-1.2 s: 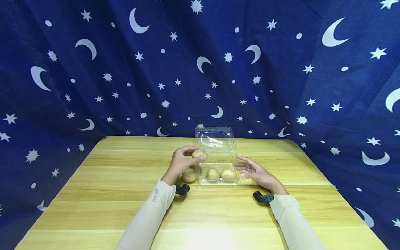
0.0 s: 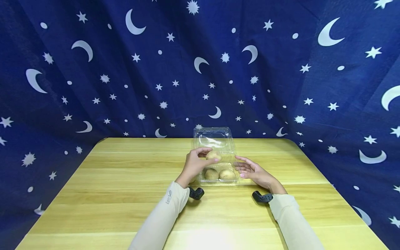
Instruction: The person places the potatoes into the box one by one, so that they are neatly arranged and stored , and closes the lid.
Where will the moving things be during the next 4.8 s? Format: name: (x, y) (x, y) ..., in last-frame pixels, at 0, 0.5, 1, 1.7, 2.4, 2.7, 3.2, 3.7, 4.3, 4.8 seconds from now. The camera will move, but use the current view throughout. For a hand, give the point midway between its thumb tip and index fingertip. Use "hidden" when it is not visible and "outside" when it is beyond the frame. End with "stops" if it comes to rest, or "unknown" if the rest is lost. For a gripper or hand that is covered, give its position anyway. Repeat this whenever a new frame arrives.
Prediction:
small yellow potato: (213, 157) (218, 158) (222, 158) (225, 160) (228, 162) stops
left hand: (220, 156) (225, 157) (228, 158) (232, 160) (235, 162) (235, 162) (233, 163) (232, 162) (230, 160) (226, 159)

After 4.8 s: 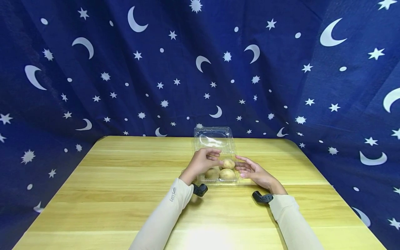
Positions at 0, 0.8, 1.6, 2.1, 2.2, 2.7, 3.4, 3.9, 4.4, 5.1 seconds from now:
left hand: (227, 158) (215, 160) (202, 161) (194, 161) (194, 161) (194, 166) (194, 175) (194, 176) (193, 175) (189, 166)

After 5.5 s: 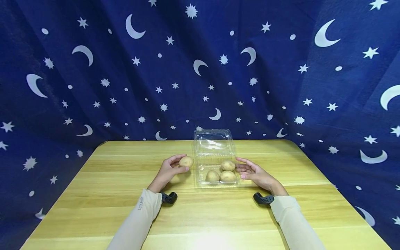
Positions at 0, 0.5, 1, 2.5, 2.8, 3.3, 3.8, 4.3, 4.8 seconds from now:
small yellow potato: (186, 162) (190, 163) (195, 161) (211, 160) (212, 160) (213, 161) (214, 163) stops
left hand: (190, 163) (194, 163) (200, 162) (217, 160) (218, 160) (219, 162) stops

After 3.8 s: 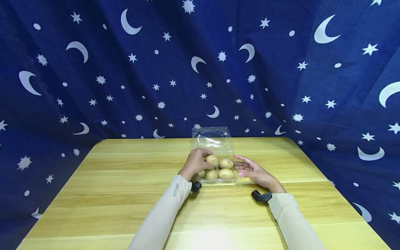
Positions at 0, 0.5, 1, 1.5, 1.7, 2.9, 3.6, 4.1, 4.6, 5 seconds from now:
left hand: (218, 162) (218, 163) (218, 163) (216, 161) (215, 161) (201, 152) (198, 157) stops

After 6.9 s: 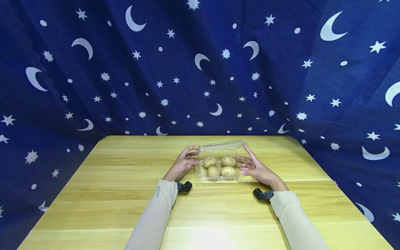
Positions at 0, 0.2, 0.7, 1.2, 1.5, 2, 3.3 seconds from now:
hinged lid of clear plastic box: (221, 146) (221, 147) (220, 152) (221, 155) (221, 157) (220, 160) (220, 163)

